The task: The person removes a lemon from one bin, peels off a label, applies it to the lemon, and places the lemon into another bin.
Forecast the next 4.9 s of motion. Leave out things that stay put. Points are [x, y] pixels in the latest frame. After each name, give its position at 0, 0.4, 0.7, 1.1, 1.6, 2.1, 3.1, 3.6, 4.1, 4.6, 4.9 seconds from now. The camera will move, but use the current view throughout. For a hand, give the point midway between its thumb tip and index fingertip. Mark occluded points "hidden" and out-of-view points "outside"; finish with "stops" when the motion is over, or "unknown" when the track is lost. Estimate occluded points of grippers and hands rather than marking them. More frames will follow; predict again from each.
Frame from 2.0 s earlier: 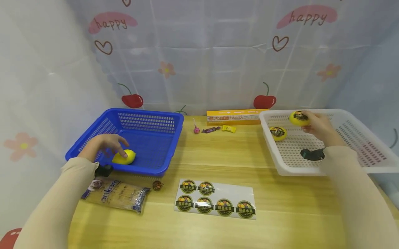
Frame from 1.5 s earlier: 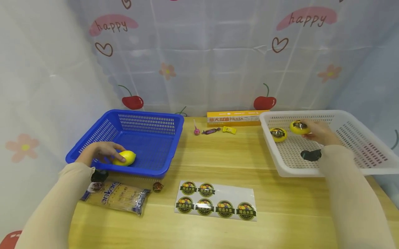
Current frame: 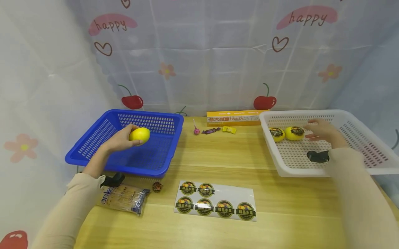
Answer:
yellow lemon: [140, 136] [170, 130] [195, 136] [210, 146] [215, 154] [218, 155] [216, 152] stops
white sheet of round labels: [216, 201] [216, 201] [216, 201] [216, 201] [216, 201] [216, 200] [222, 194] [227, 189] [228, 178] [234, 185] [233, 186]
round black and gold label: [206, 190] [206, 190] [206, 190] [206, 190] [206, 190] [205, 189] [212, 185] [217, 180] [221, 173] [221, 175] [225, 172]
left hand: [143, 137] [173, 131] [197, 136] [212, 146] [217, 154] [220, 155] [211, 150] [215, 168] [216, 174] stops
right hand: [307, 122] [298, 121] [290, 126] [264, 141] [230, 165] [223, 183] [231, 188] [234, 176] [233, 167] [229, 174] [232, 170]

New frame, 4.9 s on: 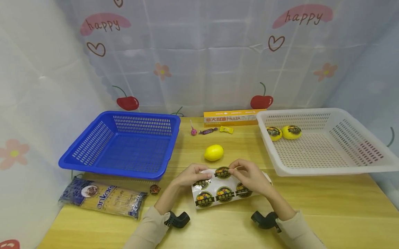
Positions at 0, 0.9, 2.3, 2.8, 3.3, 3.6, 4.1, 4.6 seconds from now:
yellow lemon: [214, 153] [215, 152] [218, 139] [218, 139] [218, 140] [218, 139] [222, 136] [224, 137]
round black and gold label: [223, 173] [230, 158] [219, 139] [223, 142] [222, 142] [223, 142] [222, 139] [227, 139]
left hand: [215, 176] [218, 151] [216, 129] [223, 131] [223, 132] [220, 129] stops
right hand: [231, 171] [237, 158] [227, 139] [229, 140] [229, 141] [229, 141] [228, 132] [224, 131]

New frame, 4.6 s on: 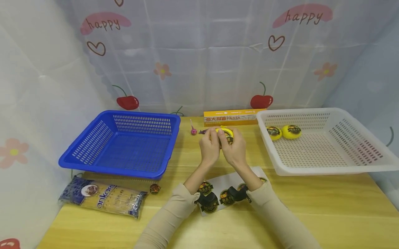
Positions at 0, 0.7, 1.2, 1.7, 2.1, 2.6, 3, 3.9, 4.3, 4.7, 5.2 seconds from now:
yellow lemon: [224, 136] [227, 136] [225, 137] [222, 139] [224, 139] [225, 139] [226, 136] [248, 129] [270, 123] [296, 117] [314, 122]
round black and gold label: [227, 138] [229, 138] [225, 139] [222, 141] [224, 139] [226, 139] [227, 135] [251, 127] [272, 121] [298, 115] [315, 119]
left hand: [220, 129] [219, 132] [218, 132] [217, 132] [218, 131] [221, 129] [217, 129] [196, 132] [180, 135] [177, 143] [176, 145]
right hand: [224, 130] [225, 135] [225, 133] [229, 137] [234, 136] [232, 135] [231, 129] [252, 122] [276, 115] [301, 110] [318, 115]

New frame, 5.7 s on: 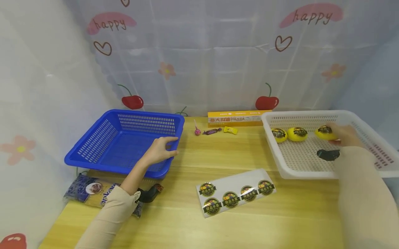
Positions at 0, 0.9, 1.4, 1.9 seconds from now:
yellow lemon: [326, 133] [320, 137] stops
round black and gold label: [325, 130] [318, 135] [320, 136] [321, 138]
right hand: [327, 127] [319, 127] unknown

